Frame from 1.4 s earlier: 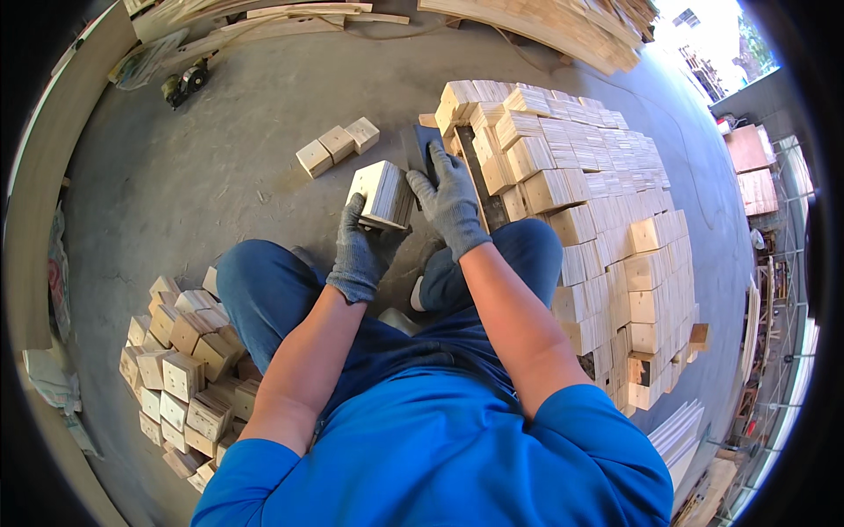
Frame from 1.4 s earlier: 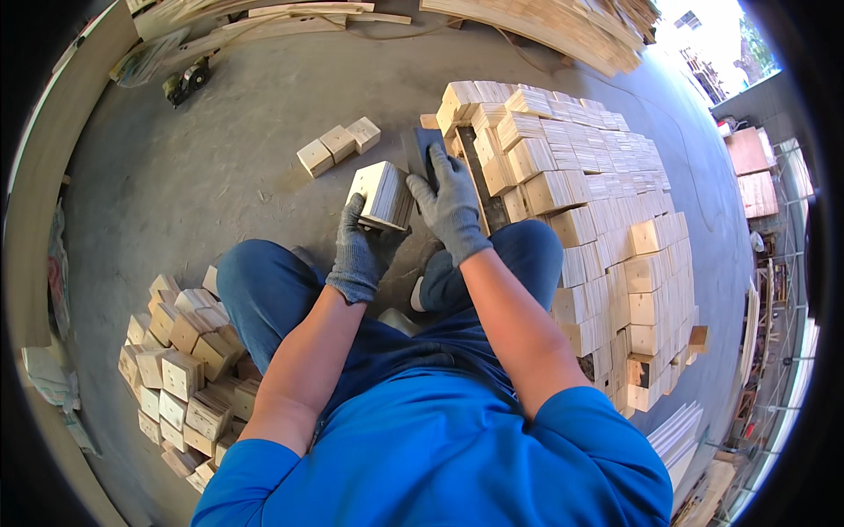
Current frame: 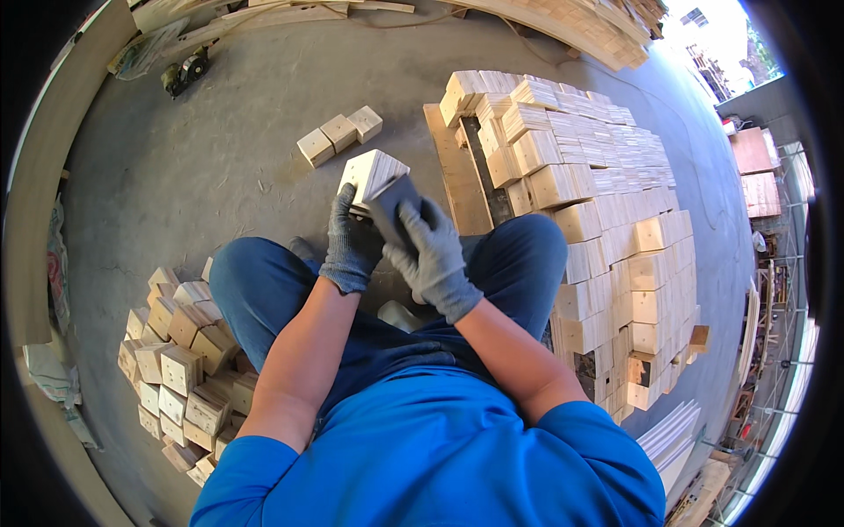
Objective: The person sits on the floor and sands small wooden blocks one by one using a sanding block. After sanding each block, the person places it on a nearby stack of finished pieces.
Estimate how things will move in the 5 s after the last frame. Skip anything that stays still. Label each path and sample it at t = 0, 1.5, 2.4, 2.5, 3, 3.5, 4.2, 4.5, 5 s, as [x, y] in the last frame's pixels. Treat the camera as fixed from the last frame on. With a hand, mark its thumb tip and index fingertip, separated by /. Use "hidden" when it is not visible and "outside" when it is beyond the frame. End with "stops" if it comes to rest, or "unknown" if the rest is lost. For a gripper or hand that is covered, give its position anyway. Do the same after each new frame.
dark sanding block: [394, 209] [421, 200] [408, 218] [409, 209] [410, 211] [428, 156] [424, 151] [392, 199] [428, 164]
small wooden block: [369, 180] [375, 197] [371, 191] [370, 189] [369, 194] [386, 204] [387, 203] [358, 196] [384, 217]
left hand: [346, 186]/[382, 178] [352, 192]/[371, 187] [356, 190]/[374, 188] [356, 190]/[376, 188] [352, 191]/[372, 189] [366, 195]/[387, 194] [359, 193]/[384, 192] [343, 192]/[369, 186] [358, 201]/[382, 200]
right hand: [391, 248]/[406, 203] [422, 220]/[429, 188] [407, 251]/[427, 210] [408, 243]/[427, 202] [409, 243]/[428, 205] [415, 184]/[438, 159] [414, 175]/[436, 151] [390, 234]/[406, 193] [415, 192]/[438, 163]

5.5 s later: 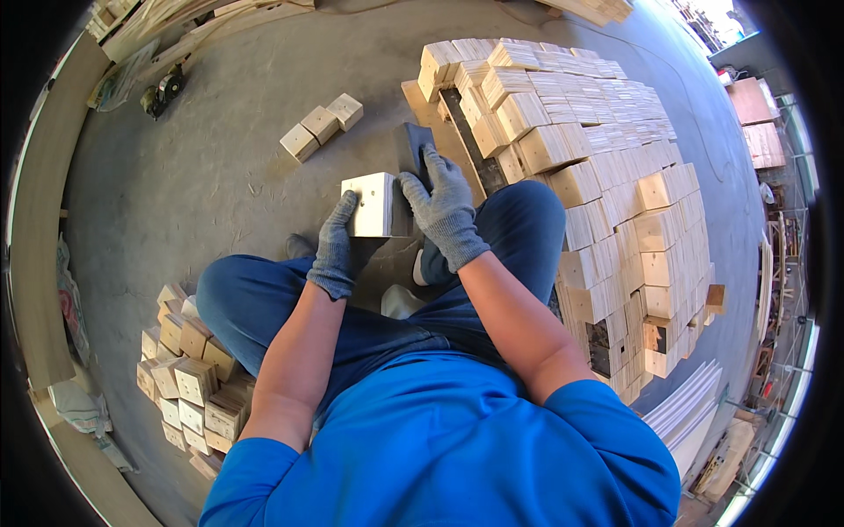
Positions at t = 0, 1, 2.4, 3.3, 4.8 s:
dark sanding block: [415, 152] [378, 209] [370, 187] [397, 140] [375, 184]
small wooden block: [374, 204] [342, 191] [338, 191] [370, 199] [339, 190]
left hand: [348, 191]/[374, 189] [316, 189]/[341, 182] [320, 190]/[343, 183] [342, 187]/[366, 184] [310, 186]/[337, 178]
right hand: [406, 179]/[431, 149] [377, 245]/[392, 202] [370, 222]/[386, 180] [383, 166]/[402, 138] [380, 215]/[398, 178]

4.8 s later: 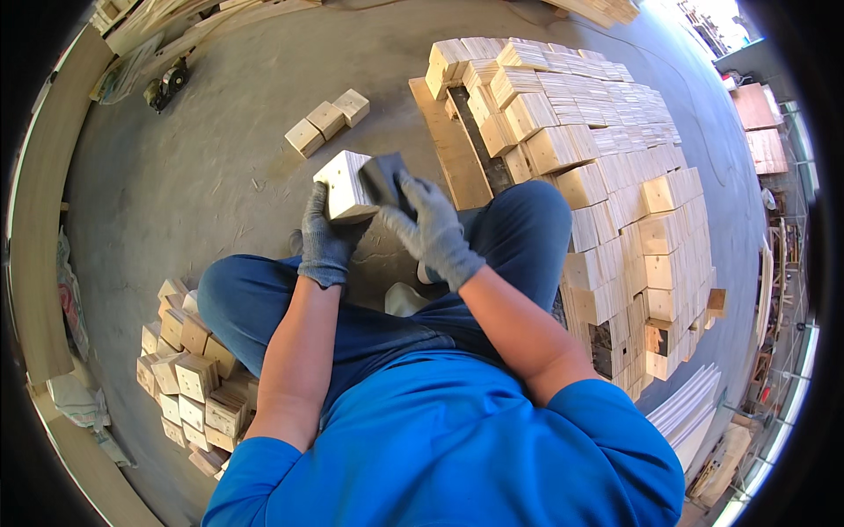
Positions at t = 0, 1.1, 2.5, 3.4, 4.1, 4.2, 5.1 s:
dark sanding block: [382, 180] [423, 194] [404, 216] [397, 200] [390, 185] [377, 202] [405, 148]
small wooden block: [346, 186] [349, 184] [372, 181] [357, 207] [352, 204] [344, 194] [372, 209]
left hand: [316, 182]/[343, 174] [318, 180]/[339, 172] [371, 202]/[325, 164] [341, 190]/[358, 191] [342, 189]/[350, 187] [334, 187]/[349, 185] [354, 189]/[376, 191]
right hand: [387, 212]/[406, 175] [422, 215]/[432, 187] [419, 202]/[405, 199] [396, 226]/[413, 195] [390, 213]/[406, 183] [383, 233]/[399, 194] [396, 172]/[417, 144]

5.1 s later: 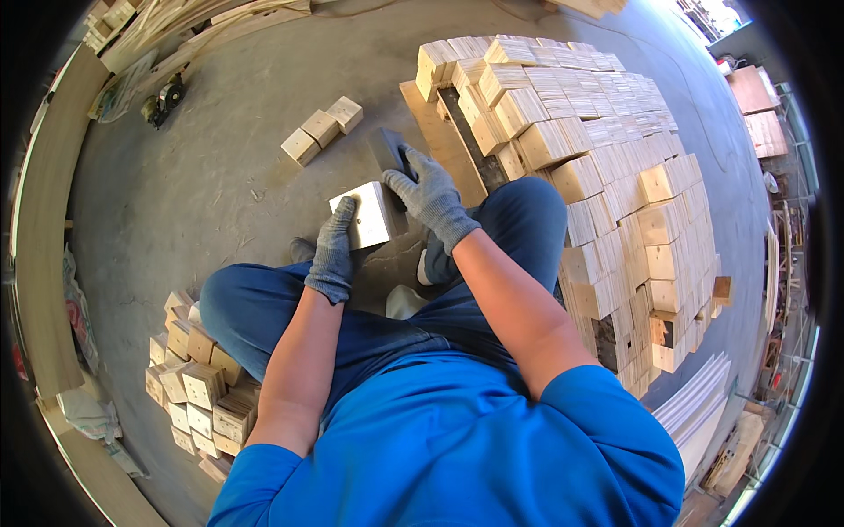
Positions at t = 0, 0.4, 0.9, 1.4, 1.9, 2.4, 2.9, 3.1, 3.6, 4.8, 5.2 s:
dark sanding block: [393, 153] [377, 202] [379, 210] [384, 179] [387, 154] [385, 174] [399, 176] [393, 209] [424, 160] [359, 189] [415, 189]
small wooden block: [365, 215] [341, 204] [339, 204] [351, 208] [365, 210] [358, 206] [361, 206] [348, 204] [390, 218] [378, 219] [351, 202]
left hand: [345, 196]/[369, 197] [322, 195]/[344, 194] [312, 195]/[339, 191] [325, 196]/[346, 193] [334, 194]/[361, 194] [332, 191]/[357, 192] [328, 192]/[356, 190] [321, 192]/[343, 188] [393, 219]/[364, 190] [402, 233]/[379, 201] [351, 204]/[327, 182]
right hand: [385, 177]/[405, 148] [381, 236]/[395, 193] [383, 242]/[398, 200] [385, 207]/[401, 173] [386, 177]/[404, 149] [388, 202]/[404, 167] [398, 199]/[416, 172] [396, 232]/[410, 198] [425, 175]/[433, 156] [371, 210]/[371, 183] [416, 199]/[419, 185]

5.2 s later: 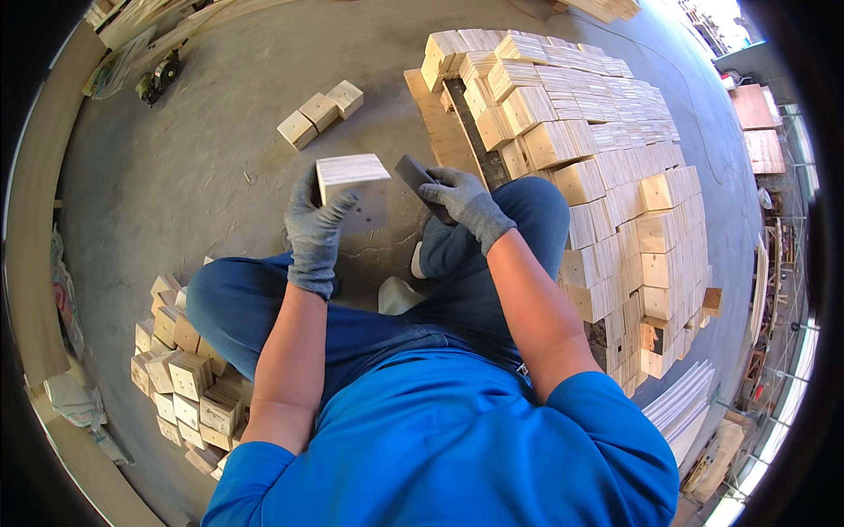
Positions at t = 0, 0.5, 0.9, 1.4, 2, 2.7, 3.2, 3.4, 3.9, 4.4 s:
dark sanding block: [419, 180] [470, 146] [612, 216] [611, 262] [610, 274] stops
small wooden block: [353, 191] [326, 191] [338, 192] [350, 192] [376, 209] [617, 155] [650, 196] stops
left hand: [354, 193]/[329, 168] [301, 180]/[308, 178] [311, 180]/[317, 175] [323, 181]/[339, 176] [357, 198]/[365, 182] [350, 192]/[350, 187] [359, 210]/[351, 202] [361, 218]/[352, 207] [365, 224]/[354, 210] [372, 223]/[360, 207]
right hand: [420, 191]/[423, 177] [474, 168]/[485, 145] [600, 232]/[626, 214] [603, 260]/[632, 248] [380, 223]/[411, 175] [611, 155]/[637, 131] [652, 201]/[668, 186] [648, 206]/[661, 195] [653, 205]/[663, 193] [607, 243]/[639, 229]

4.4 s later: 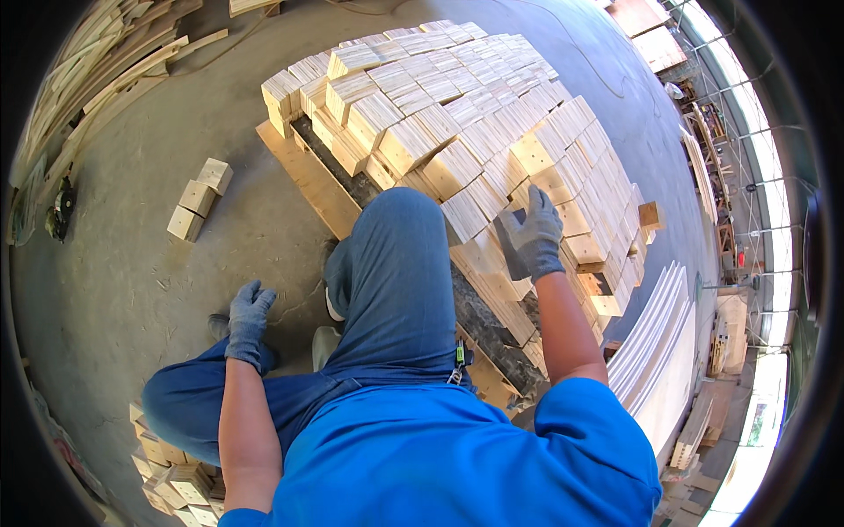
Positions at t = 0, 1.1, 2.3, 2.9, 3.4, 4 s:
dark sanding block: [512, 245] [513, 229] [489, 186] [492, 191] [516, 201] [509, 199]
small wooden block: [185, 224] [185, 224] [185, 224] [185, 224] [185, 224] [190, 254]
left hand: [271, 292]/[257, 281] [280, 290]/[264, 280] [276, 292]/[261, 283] [236, 263]/[214, 261] [191, 237]/[165, 219] [200, 254]/[187, 254]
right hand: [503, 214]/[534, 185] [503, 247]/[534, 215] [484, 206]/[511, 175] [486, 207]/[508, 181] [510, 216]/[528, 192] [503, 215]/[520, 191]

